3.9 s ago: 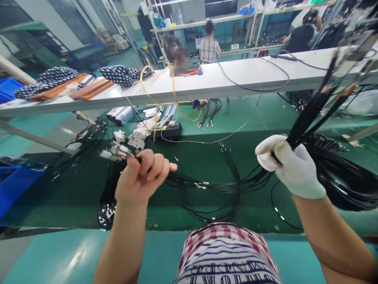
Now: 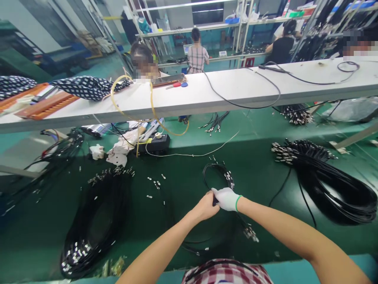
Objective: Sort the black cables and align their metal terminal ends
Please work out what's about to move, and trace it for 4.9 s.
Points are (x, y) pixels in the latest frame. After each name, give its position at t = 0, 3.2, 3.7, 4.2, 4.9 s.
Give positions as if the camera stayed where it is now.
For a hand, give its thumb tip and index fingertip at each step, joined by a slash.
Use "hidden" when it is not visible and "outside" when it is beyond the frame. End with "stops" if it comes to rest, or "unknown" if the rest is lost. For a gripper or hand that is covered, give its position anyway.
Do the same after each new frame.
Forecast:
black cable bundle with metal terminals: (217, 197) hidden (215, 124) stops
bunch of black cables with metal terminals: hidden (260, 151) (249, 170) (226, 212) (204, 252)
left hand: (216, 203)/(215, 198) (196, 189)/(189, 179) (203, 196)/(202, 194) (156, 216)/(176, 212) (186, 231)/(184, 246)
right hand: (219, 201)/(214, 190) (253, 138)/(256, 139) unknown

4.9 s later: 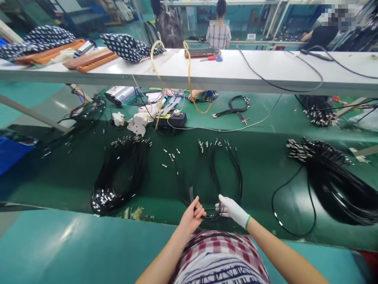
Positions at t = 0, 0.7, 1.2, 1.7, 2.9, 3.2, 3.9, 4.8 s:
left hand: (198, 198)/(196, 209) (193, 190)/(192, 191) (222, 225)/(222, 217) (217, 214)/(217, 217) (214, 204)/(211, 209) (215, 207)/(210, 205) (214, 211)/(212, 212) (216, 212)/(211, 212)
right hand: (219, 192)/(219, 199) (239, 191)/(237, 190) (234, 194)/(234, 193) (218, 211)/(215, 207) (217, 210)/(214, 205) stops

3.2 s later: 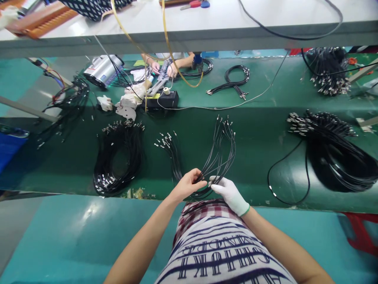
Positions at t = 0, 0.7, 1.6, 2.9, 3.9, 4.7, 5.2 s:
bunch of black cables with metal terminals: (206, 187) (206, 186) (206, 185) (208, 196) (190, 205) (182, 213) (175, 212)
left hand: (208, 182)/(204, 181) (209, 186)/(207, 187) (210, 188)/(206, 187) (207, 198)/(202, 204) unknown
right hand: (212, 186)/(210, 179) (212, 185)/(211, 178) (213, 185)/(210, 179) (228, 142)/(220, 151) (197, 159)/(195, 159) (210, 161)/(204, 167) (194, 181)/(189, 194)

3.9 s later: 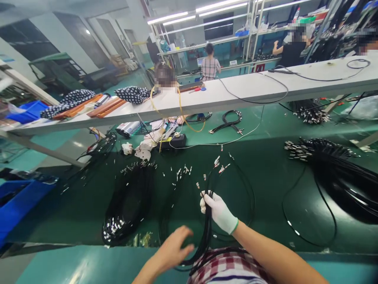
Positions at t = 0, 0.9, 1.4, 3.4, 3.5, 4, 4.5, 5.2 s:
bunch of black cables with metal terminals: (202, 245) (196, 248) (190, 246) (205, 246) (198, 244) (209, 234) (210, 233) (207, 230)
right hand: (206, 192)/(203, 192) (217, 193)/(212, 200) (204, 214)/(201, 229) (224, 201)/(219, 224) (210, 214)/(209, 240) (218, 197)/(210, 188) (210, 203)/(213, 196) (210, 190)/(212, 197)

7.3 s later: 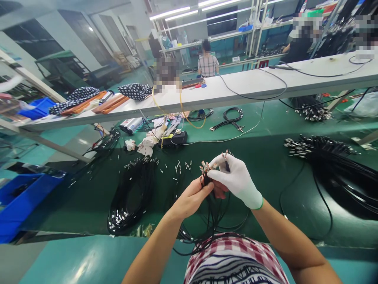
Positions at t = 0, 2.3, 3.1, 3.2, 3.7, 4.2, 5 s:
bunch of black cables with metal terminals: (211, 215) (238, 212) (229, 211) (229, 210) stops
left hand: (216, 183)/(222, 191) (214, 178)/(213, 184) (216, 198)/(217, 202) (217, 198)/(218, 203) (219, 198)/(218, 204) (219, 200)/(220, 207) (222, 203)/(221, 204)
right hand: (208, 171)/(211, 168) (266, 176)/(253, 177) (212, 178)/(212, 170) (214, 173)/(213, 167) (213, 173)/(214, 172) (218, 171)/(217, 175) (213, 186)/(213, 185)

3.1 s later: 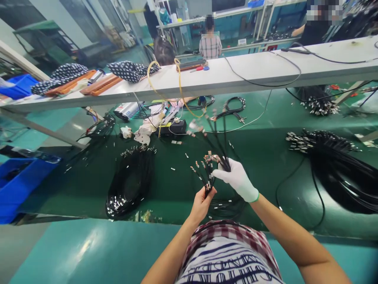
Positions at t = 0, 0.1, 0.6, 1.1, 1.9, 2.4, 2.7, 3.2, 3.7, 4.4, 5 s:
bunch of black cables with metal terminals: (227, 204) (228, 203) (228, 202) (228, 201) (228, 201) (231, 203) (232, 203) (232, 202) (232, 200) (231, 194) (226, 192)
left hand: (215, 190)/(216, 194) (216, 190)/(216, 195) (218, 190)/(217, 196) (218, 192)/(218, 199) (221, 196)/(219, 196) (215, 180)/(218, 179) (215, 180)/(217, 172) (225, 185)/(224, 188) (225, 184)/(223, 191) (224, 182)/(226, 186) (224, 183)/(225, 189)
right hand: (212, 171)/(212, 162) (215, 165)/(214, 159) (213, 165)/(214, 165) (219, 164)/(217, 168) (213, 179)/(213, 177) (223, 171)/(217, 161) (220, 170)/(218, 170) (221, 173)/(220, 174) (220, 176)/(221, 173) (218, 175)/(217, 172) (218, 180)/(223, 185)

